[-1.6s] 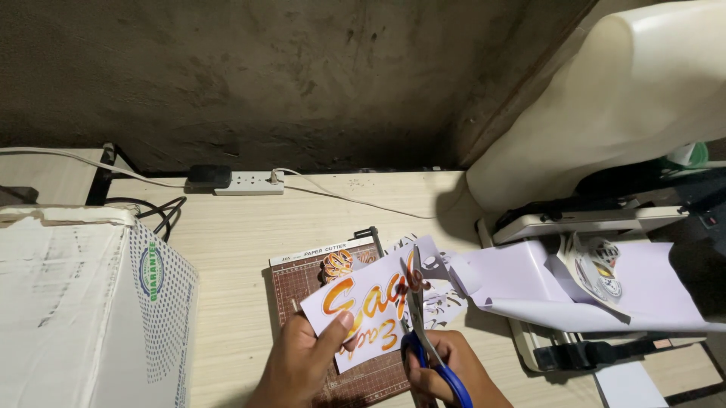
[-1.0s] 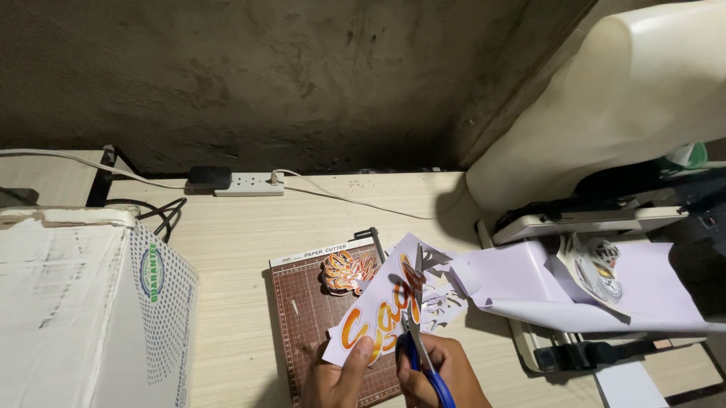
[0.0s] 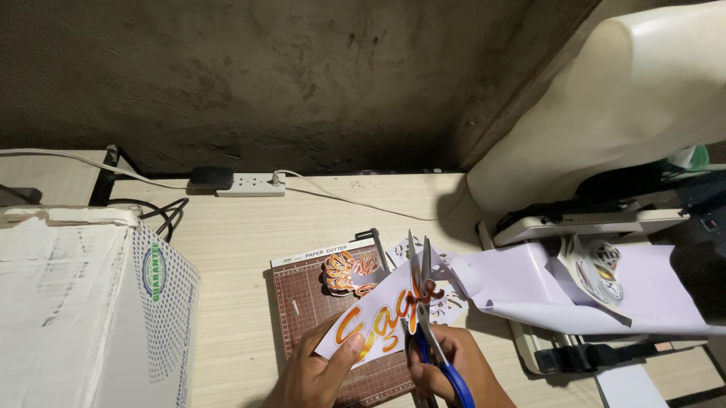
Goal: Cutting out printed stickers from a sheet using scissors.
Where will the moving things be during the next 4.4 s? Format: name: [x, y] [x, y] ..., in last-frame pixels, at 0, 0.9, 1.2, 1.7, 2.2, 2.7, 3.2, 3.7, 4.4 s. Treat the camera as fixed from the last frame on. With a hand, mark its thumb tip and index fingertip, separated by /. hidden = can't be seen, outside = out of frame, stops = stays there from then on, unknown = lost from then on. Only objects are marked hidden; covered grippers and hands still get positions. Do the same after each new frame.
blue-handled scissors: [423, 323] [431, 312] [437, 315] [438, 334] [401, 330] [399, 333] [403, 337] stops
Eagle sticker sheet with large orange lettering: [380, 311] [370, 308] [364, 309] [354, 276] [354, 256] [356, 262] [368, 257] [387, 259] [397, 261]
left hand: [357, 337]/[371, 313] [350, 328]/[368, 325] [340, 324]/[358, 330] [313, 256]/[328, 268] [358, 296]/[370, 300] [361, 288]/[371, 303] [363, 286]/[358, 305] [367, 284]/[364, 302] [372, 288]/[371, 305]
right hand: [415, 372]/[421, 369] [429, 359]/[437, 356] [440, 362]/[452, 361] [447, 383]/[459, 378] [387, 373]/[393, 376] [389, 370]/[390, 365] [404, 381]/[410, 379] [411, 394]/[421, 389] [415, 396]/[435, 392]

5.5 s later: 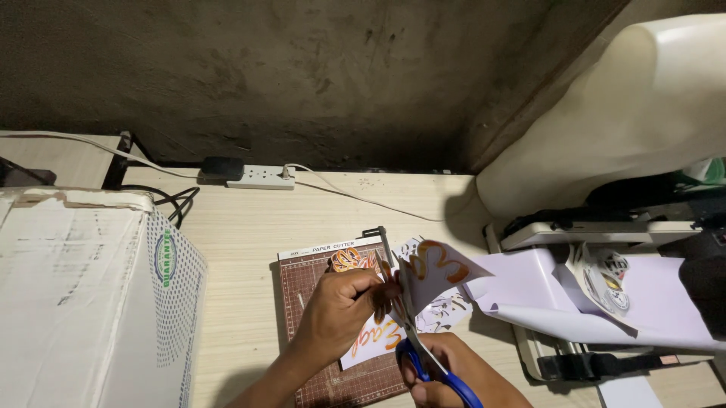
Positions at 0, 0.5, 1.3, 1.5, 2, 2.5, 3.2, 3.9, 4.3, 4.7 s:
Eagle sticker sheet with large orange lettering: [425, 275] [425, 274] [415, 264] [412, 260] [395, 268] [377, 276] [379, 278] [375, 296] [371, 300] [381, 273]
left hand: [391, 289]/[390, 305] [390, 288]/[378, 311] [387, 288]/[375, 303] [385, 283]/[373, 297] [388, 297]/[393, 302] [387, 299]/[395, 301] [388, 301]/[399, 309] [391, 308]/[403, 315] [395, 309]/[410, 304] [386, 297]/[394, 312]
right hand: [419, 395]/[419, 381] [418, 390]/[422, 382] [417, 389]/[424, 386] [412, 390]/[420, 385] [413, 398]/[418, 388] [404, 390]/[411, 383] [426, 387]/[433, 382] [400, 387]/[404, 378] [395, 383]/[398, 377] [420, 385]/[422, 382]

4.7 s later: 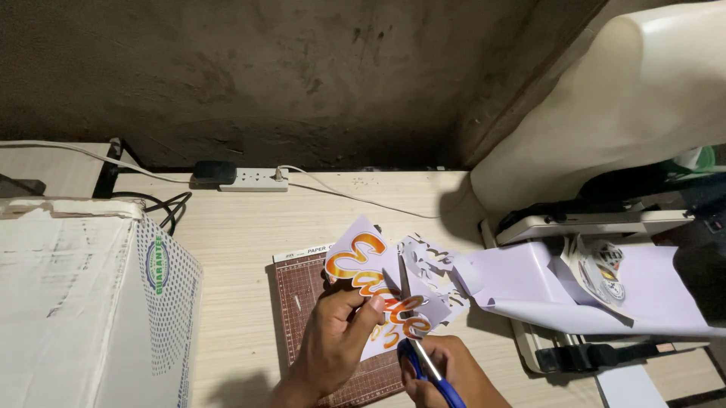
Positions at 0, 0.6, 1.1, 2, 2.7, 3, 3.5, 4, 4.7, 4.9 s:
blue-handled scissors: [413, 337] [421, 334] [402, 335] [398, 327] [403, 325] [403, 324] [408, 325] [409, 329] [404, 334] [394, 338]
Eagle sticker sheet with large orange lettering: [374, 277] [385, 273] [387, 260] [394, 273] [402, 277] [409, 287] [411, 293] [412, 291] [412, 293] [401, 302]
left hand: [380, 301]/[389, 315] [377, 292]/[380, 308] [372, 286]/[371, 304] [371, 289]/[359, 307] [375, 297]/[367, 312] [378, 301]/[360, 321] [377, 304]/[361, 326] [378, 300]/[361, 315] [381, 302]/[369, 315] [385, 293]/[363, 279]
right hand: [418, 388]/[420, 384] [431, 383]/[440, 378] [396, 372]/[403, 374] [391, 371]/[397, 367] [402, 371]/[412, 368] [400, 375]/[408, 362] [416, 374]/[428, 366] [417, 378]/[422, 369] [403, 385]/[403, 375] [401, 390]/[403, 378]

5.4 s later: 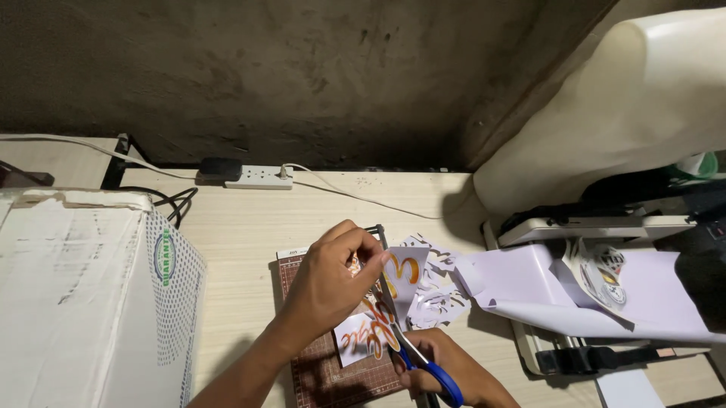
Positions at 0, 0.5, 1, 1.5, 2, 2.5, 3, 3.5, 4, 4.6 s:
blue-handled scissors: [398, 333] [392, 338] [395, 336] [399, 337] [409, 333] [411, 326] [403, 337] [411, 324] stops
Eagle sticker sheet with large orange lettering: [398, 289] [387, 300] [389, 293] [393, 290] [400, 281] [395, 272] [397, 285] [394, 276] [390, 281] [388, 288]
left hand: [386, 256]/[374, 263] [392, 256]/[380, 267] [383, 250]/[371, 261] [384, 250]/[376, 260] [371, 256]/[363, 265] [359, 266]/[348, 276] [370, 260]/[360, 272] [357, 284]/[348, 297] [371, 310]/[375, 319] [360, 296]/[355, 325]
right hand: [404, 382]/[405, 373] [402, 392]/[405, 382] [405, 388]/[409, 383] [407, 389]/[413, 385] [411, 383]/[417, 380] [412, 379]/[419, 376] [411, 383]/[417, 379] [412, 377]/[419, 375] [404, 365]/[411, 366] [413, 373]/[413, 365]

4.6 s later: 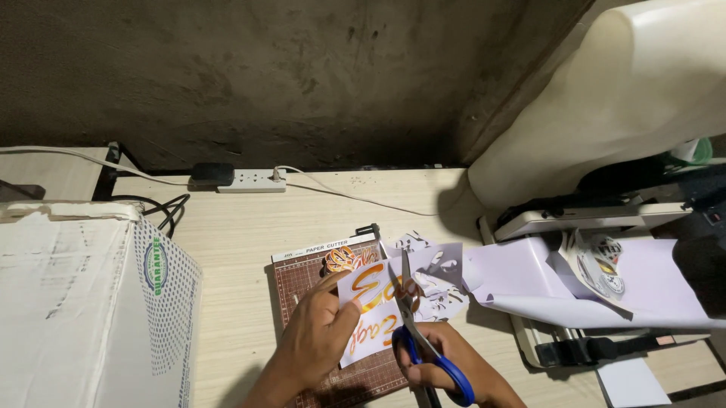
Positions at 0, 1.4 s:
left hand: [356, 299]/[352, 328] [371, 307]/[387, 295]
right hand: [412, 375]/[412, 366] [398, 357]/[396, 349]

